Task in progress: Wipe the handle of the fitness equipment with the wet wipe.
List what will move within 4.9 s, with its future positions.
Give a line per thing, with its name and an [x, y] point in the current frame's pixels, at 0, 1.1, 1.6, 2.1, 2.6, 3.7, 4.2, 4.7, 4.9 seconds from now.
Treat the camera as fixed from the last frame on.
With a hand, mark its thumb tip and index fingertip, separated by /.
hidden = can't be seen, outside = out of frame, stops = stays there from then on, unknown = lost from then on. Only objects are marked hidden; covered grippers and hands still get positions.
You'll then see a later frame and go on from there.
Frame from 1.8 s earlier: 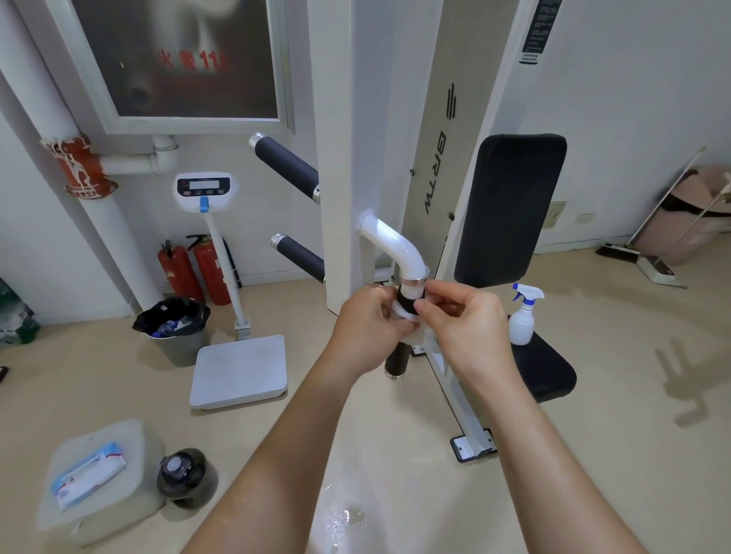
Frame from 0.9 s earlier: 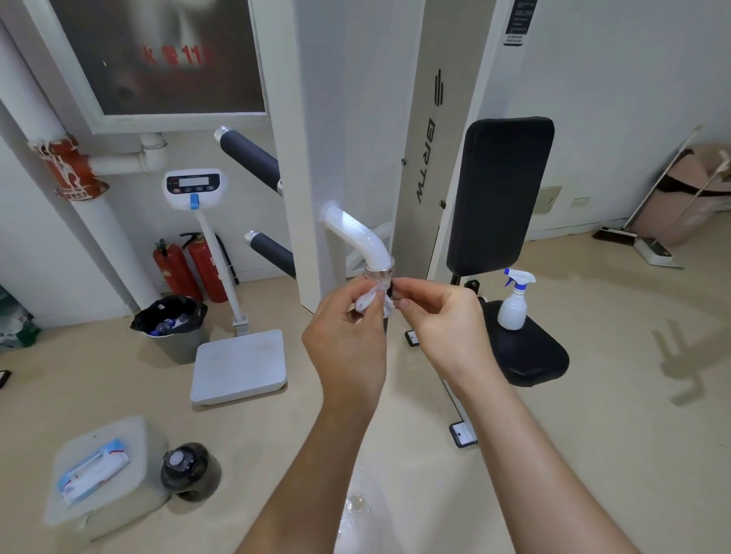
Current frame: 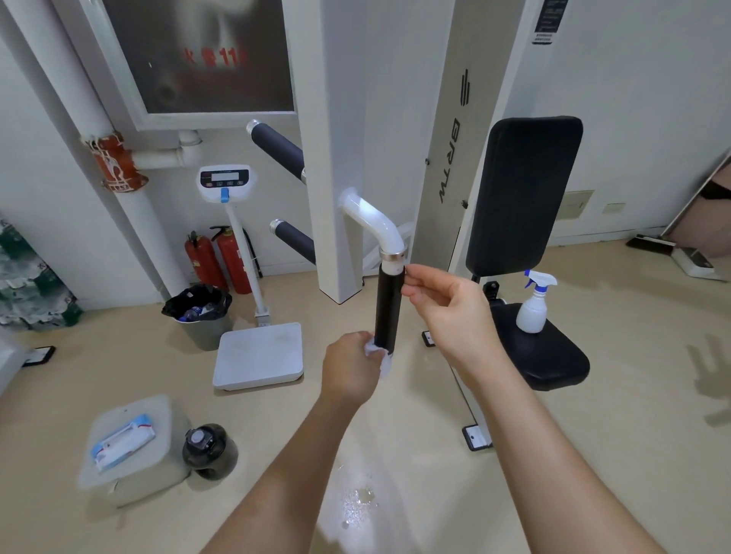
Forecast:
white wet wipe: [380, 356] [404, 292] [488, 333] [721, 472] outside outside outside outside outside
left hand: [376, 351]/[385, 361] [378, 297]/[390, 259] [502, 334]/[493, 325] [678, 468]/[703, 448] outside outside outside outside outside
right hand: [418, 294]/[401, 266] [408, 305]/[403, 322] [488, 339]/[475, 337] outside outside outside outside outside outside

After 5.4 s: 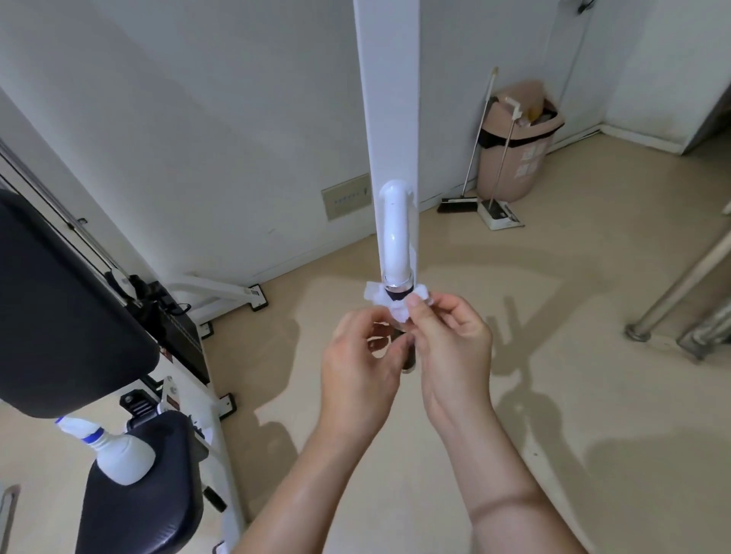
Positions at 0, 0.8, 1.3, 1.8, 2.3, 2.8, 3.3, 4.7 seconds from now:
white wet wipe: [395, 303] [398, 301] [390, 313] [394, 326] [397, 333] [392, 330] [401, 365] [397, 363]
left hand: [409, 335]/[405, 323] [420, 294]/[405, 298] [401, 303]/[388, 317] [402, 318]/[393, 339] [396, 332]/[410, 327] [397, 330]/[388, 314] [395, 362]/[391, 364] [380, 335]/[375, 322]
right hand: [409, 299]/[416, 303] [410, 285]/[407, 291] [420, 303]/[402, 295] [412, 322]/[400, 297] [405, 341]/[400, 322] [413, 324]/[400, 321] [414, 355]/[399, 358] [400, 351]/[379, 348]

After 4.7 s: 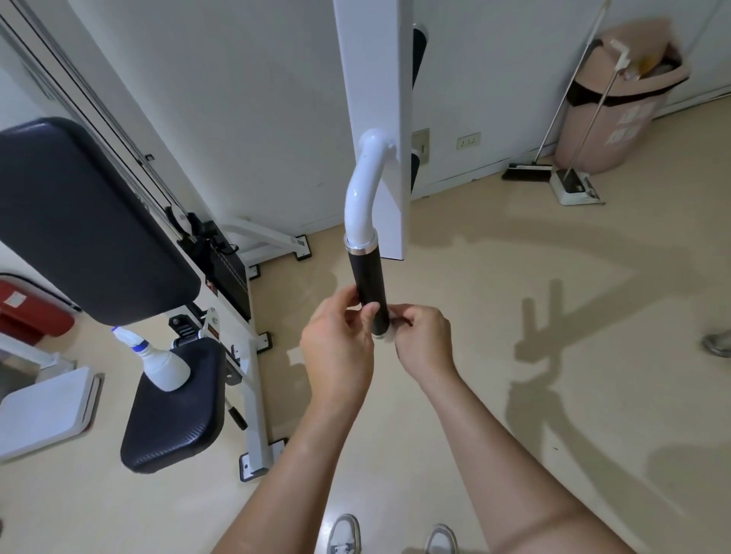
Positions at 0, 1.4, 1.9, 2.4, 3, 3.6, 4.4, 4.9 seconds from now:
white wet wipe: [391, 331] [592, 179] [505, 102] [420, 74] [382, 65] [371, 63] [398, 31] [408, 11]
left hand: [370, 301]/[368, 286] [571, 167]/[586, 184] [499, 97]/[497, 81] [449, 162]/[390, 105] [421, 165]/[381, 119] [406, 164]/[378, 124] [402, 140]/[378, 92] [409, 151]/[380, 101]
right hand: [396, 320]/[376, 314] [589, 158]/[594, 147] [488, 115]/[491, 89] [426, 80]/[408, 82] [391, 88]/[391, 92] [380, 89]/[384, 91] [405, 22]/[393, 27] [420, 16]/[404, 17]

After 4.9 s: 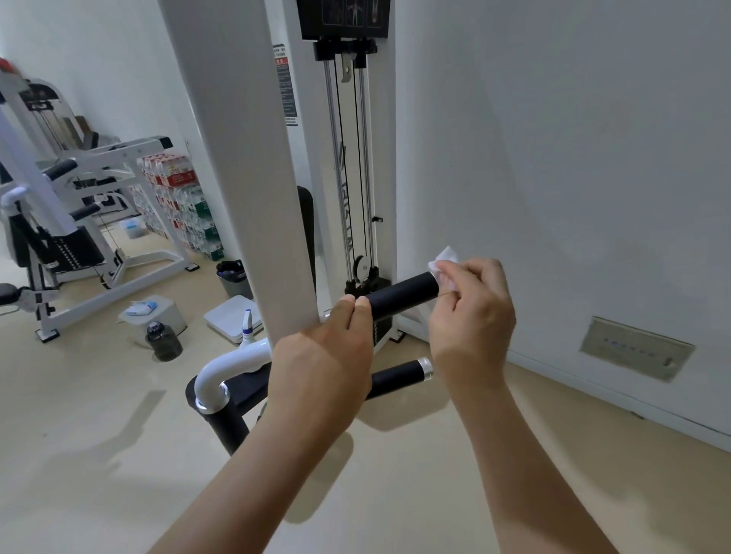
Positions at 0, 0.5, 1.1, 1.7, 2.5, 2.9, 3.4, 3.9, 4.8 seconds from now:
white wet wipe: [443, 262] [424, 293] [424, 263] [383, 282] [368, 482] [343, 414] [359, 394] [345, 391] [346, 385]
left hand: [342, 377]/[347, 320] [335, 364]/[347, 316] [320, 386]/[334, 328] [325, 374]/[340, 324] [360, 500]/[372, 475] [312, 482]/[325, 443] [320, 458]/[328, 414] [338, 469]/[342, 408] [348, 448]/[353, 382]
right hand: [452, 272]/[441, 264] [419, 306]/[412, 291] [426, 266]/[419, 259] [409, 284]/[382, 274] [364, 481]/[360, 466] [338, 422]/[339, 438] [363, 399]/[357, 399] [338, 403]/[330, 411] [341, 399]/[338, 396]

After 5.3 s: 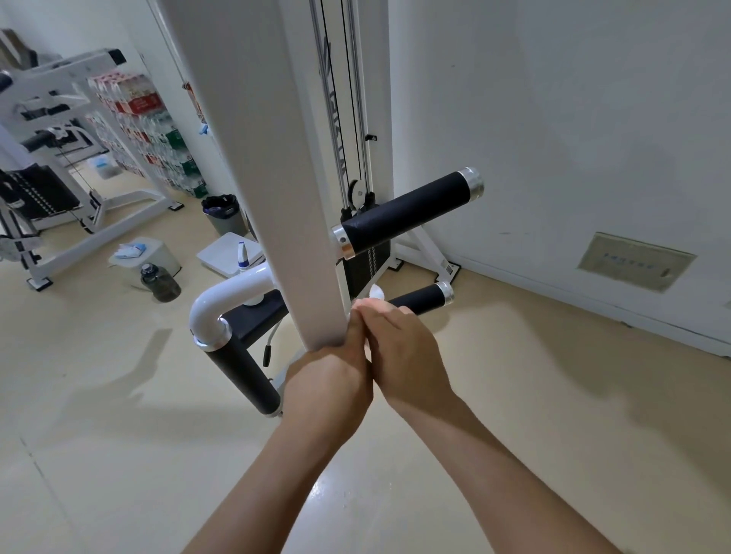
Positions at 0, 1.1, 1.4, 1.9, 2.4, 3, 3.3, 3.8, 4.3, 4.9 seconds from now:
white wet wipe: [376, 294] [372, 297] [381, 295] [433, 279] [468, 282] [444, 297] [431, 282] [435, 295] [442, 308] [437, 299]
left hand: [361, 339]/[354, 289] [369, 340]/[367, 314] [372, 329]/[374, 306] [421, 295]/[405, 286] [456, 307]/[461, 305] [427, 329]/[430, 322] [407, 326]/[421, 305] [399, 300]/[418, 274] [398, 318]/[419, 279] [410, 333]/[426, 288]
right hand: [364, 324]/[357, 308] [394, 320]/[381, 294] [444, 308]/[449, 275] [446, 316]/[447, 274] [458, 306]/[487, 255] [443, 309]/[438, 296] [447, 289]/[437, 279] [429, 307]/[435, 304] [425, 321]/[432, 306] [437, 301]/[442, 297]

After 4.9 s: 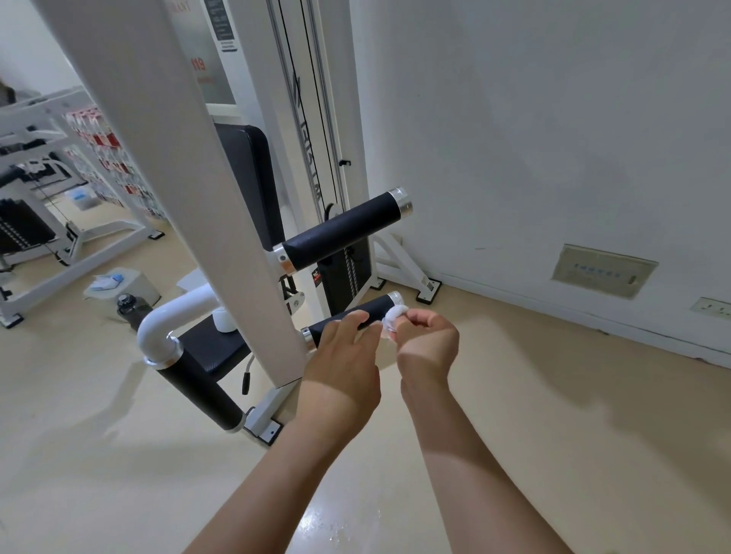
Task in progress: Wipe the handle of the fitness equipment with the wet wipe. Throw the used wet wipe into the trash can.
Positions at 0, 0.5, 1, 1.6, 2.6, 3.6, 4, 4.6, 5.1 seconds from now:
white wet wipe: [394, 318] [380, 301] [371, 299] [342, 406] outside outside outside outside [57, 168]
left hand: [365, 353]/[380, 308] [360, 390]/[370, 347] [362, 392]/[372, 354] [355, 419]/[359, 393] outside outside outside outside [50, 171]/[51, 168]
right hand: [394, 319]/[398, 315] [387, 287]/[389, 292] [380, 299]/[373, 299] [349, 417]/[330, 409] outside outside outside outside [60, 169]/[57, 166]

